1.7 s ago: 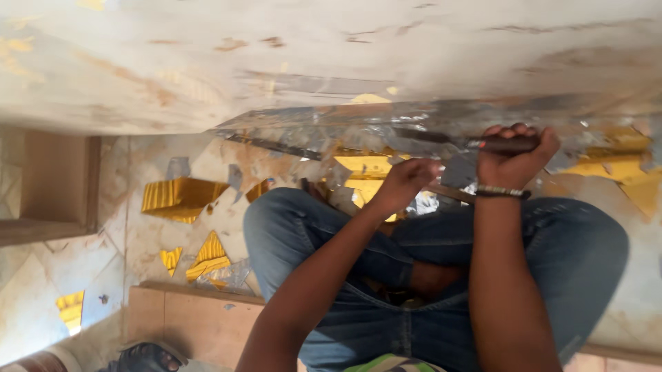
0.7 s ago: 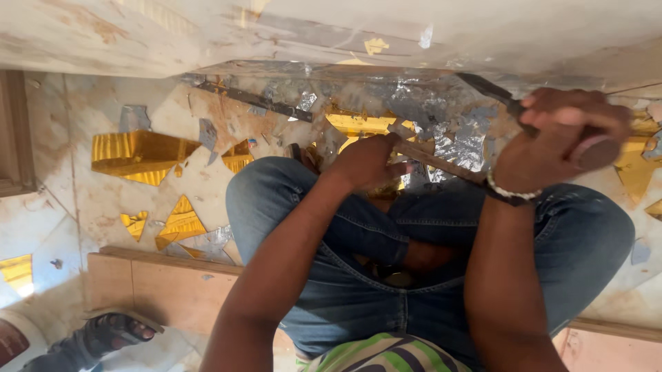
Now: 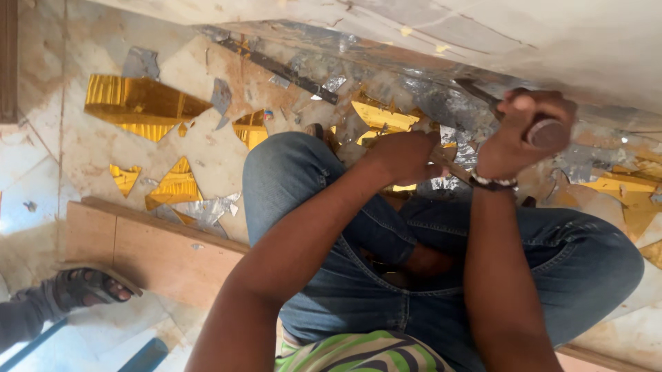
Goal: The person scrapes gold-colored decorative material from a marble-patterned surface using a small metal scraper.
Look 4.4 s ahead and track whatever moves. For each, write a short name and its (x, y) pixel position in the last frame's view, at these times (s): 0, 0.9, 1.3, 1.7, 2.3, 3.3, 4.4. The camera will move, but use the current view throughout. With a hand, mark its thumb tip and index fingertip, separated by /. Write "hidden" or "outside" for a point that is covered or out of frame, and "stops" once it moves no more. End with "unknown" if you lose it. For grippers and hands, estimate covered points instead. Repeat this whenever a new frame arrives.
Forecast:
metal scraper with dark handle: (502, 107) (492, 102) (504, 119) (520, 133) (524, 131) (460, 165) (476, 108)
left hand: (445, 174)/(431, 145) (447, 169)/(434, 145) (449, 166)/(435, 141) (450, 165)/(435, 140) (449, 167)/(435, 138) (460, 167)/(460, 159) (456, 156)/(440, 121)
right hand: (521, 97)/(525, 103) (521, 87)/(545, 100) (583, 105)/(576, 115) (617, 142)/(609, 134) (616, 133)/(616, 135) (530, 165)/(513, 157) (534, 109)/(532, 109)

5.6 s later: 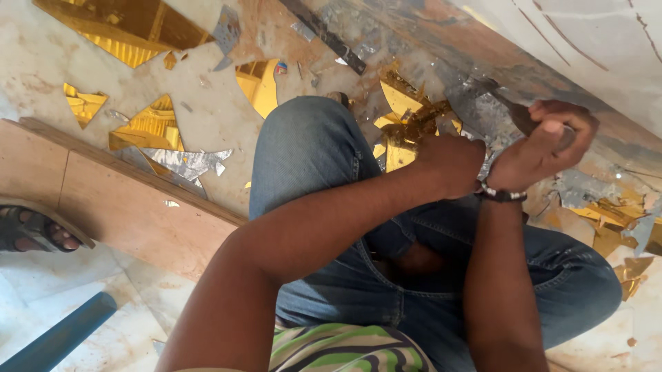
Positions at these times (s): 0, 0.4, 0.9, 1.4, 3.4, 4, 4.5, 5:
metal scraper with dark handle: (519, 114) (531, 125) (546, 120) (556, 106) (566, 136) hidden hidden (522, 192)
left hand: (478, 185)/(467, 160) (478, 188)/(468, 160) (480, 189)/(471, 157) (478, 192)/(468, 159) (498, 183)/(489, 148) unknown
right hand: (566, 136)/(562, 128) (579, 135)/(574, 132) (589, 150)/(592, 140) (613, 127)/(614, 121) (537, 142)/(553, 135) (328, 129)/(340, 116) (427, 169)/(436, 154) (520, 216)/(517, 200)

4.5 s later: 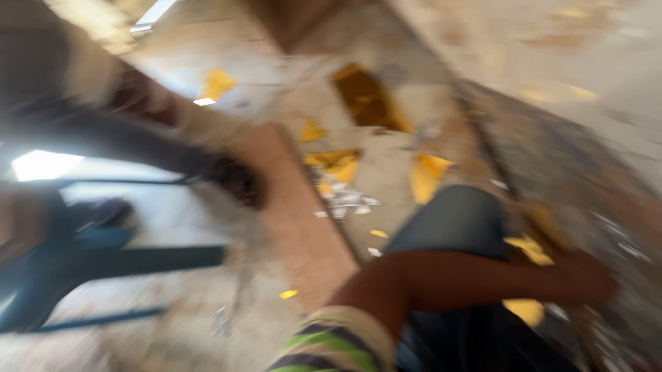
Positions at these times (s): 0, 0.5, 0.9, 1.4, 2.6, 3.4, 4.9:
metal scraper with dark handle: hidden outside outside outside (627, 235) (544, 162) (631, 249)
left hand: (604, 324)/(610, 307) (661, 332)/outside outside outside outside outside outside
right hand: (551, 315)/(566, 311) outside outside outside (627, 266)/(658, 245) (552, 186)/(565, 168) (602, 252)/(620, 234)

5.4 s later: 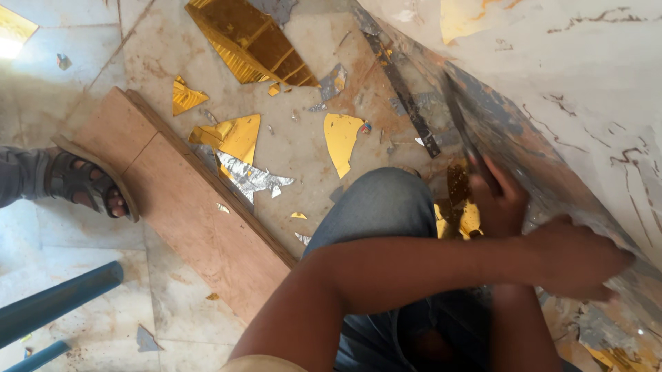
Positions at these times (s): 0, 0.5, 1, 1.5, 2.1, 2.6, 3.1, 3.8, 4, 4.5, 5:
metal scraper with dark handle: (469, 143) (433, 101) (514, 177) (535, 193) (552, 216) (549, 216) (506, 169) (520, 171) (564, 228) (540, 204) (544, 203)
left hand: (606, 301)/(616, 268) (612, 296)/(622, 262) (613, 315)/(612, 292) (603, 342)/(622, 311) (584, 367)/(578, 326) (512, 317)/(500, 287) (522, 292)/(506, 259) (558, 180)/(538, 182) (595, 258)/(576, 261) (573, 222)/(554, 233) (563, 214)/(551, 224)
right hand: (475, 179)/(484, 157) (440, 127)/(453, 105) (499, 174)/(514, 153) (540, 227)/(557, 207) (556, 244)/(584, 237) (559, 253)/(573, 235) (515, 204)/(533, 180) (541, 210)/(550, 192) (575, 266)/(586, 249) (556, 237)/(567, 219) (560, 242)/(571, 224)

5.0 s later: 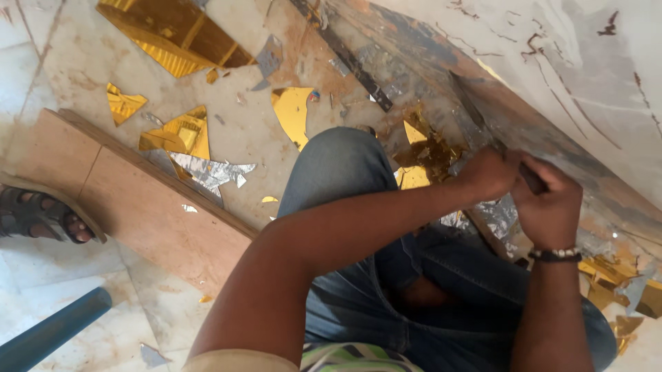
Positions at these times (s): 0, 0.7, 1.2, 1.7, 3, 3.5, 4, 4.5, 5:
metal scraper with dark handle: (496, 145) (491, 149) (514, 161) (541, 186) (553, 192) (523, 165) (474, 122) (497, 145) (548, 189)
left hand: (518, 151)/(511, 165) (513, 169)/(513, 170) (534, 170)/(523, 191) (564, 203)/(539, 228) (561, 216)/(542, 219) (554, 185)/(546, 183) (509, 137)/(495, 144) (540, 170)/(528, 167) (568, 221)/(563, 212)
right hand: (514, 176)/(521, 157) (508, 177)/(516, 159) (529, 194)/(539, 177) (553, 218)/(566, 204) (566, 223)/(580, 206) (540, 194)/(548, 173) (496, 158)/(500, 129) (522, 181)/(519, 149) (564, 220)/(571, 200)

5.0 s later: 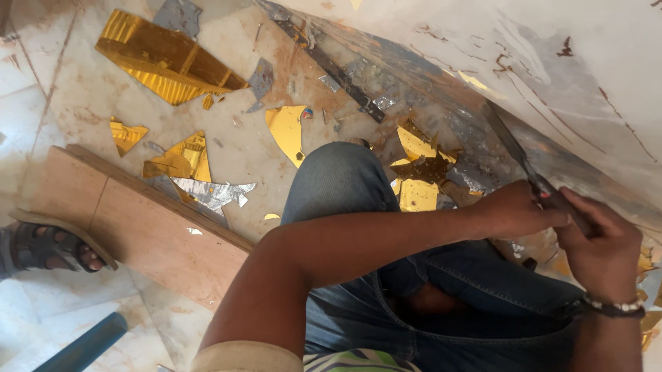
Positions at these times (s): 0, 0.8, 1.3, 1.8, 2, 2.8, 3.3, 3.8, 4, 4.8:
metal scraper with dark handle: (537, 183) (504, 153) (524, 175) (485, 144) (537, 184) (517, 170) (503, 158) (502, 159) (525, 181) (510, 157)
left hand: (560, 214)/(556, 205) (540, 174)/(535, 181) (548, 203)/(532, 203) (535, 164)/(526, 166) (559, 218)/(547, 208) (548, 204)/(535, 199) (546, 190)/(538, 190) (539, 190)/(527, 188) (553, 212)/(540, 210) (552, 204)/(537, 199)
right hand: (553, 213)/(558, 192) (526, 183)/(529, 160) (542, 203)/(544, 185) (516, 174)/(509, 145) (556, 213)/(562, 191) (532, 198)/(539, 174) (528, 195)/(524, 161) (530, 184)/(530, 164) (545, 204)/(545, 181) (526, 184)/(531, 166)

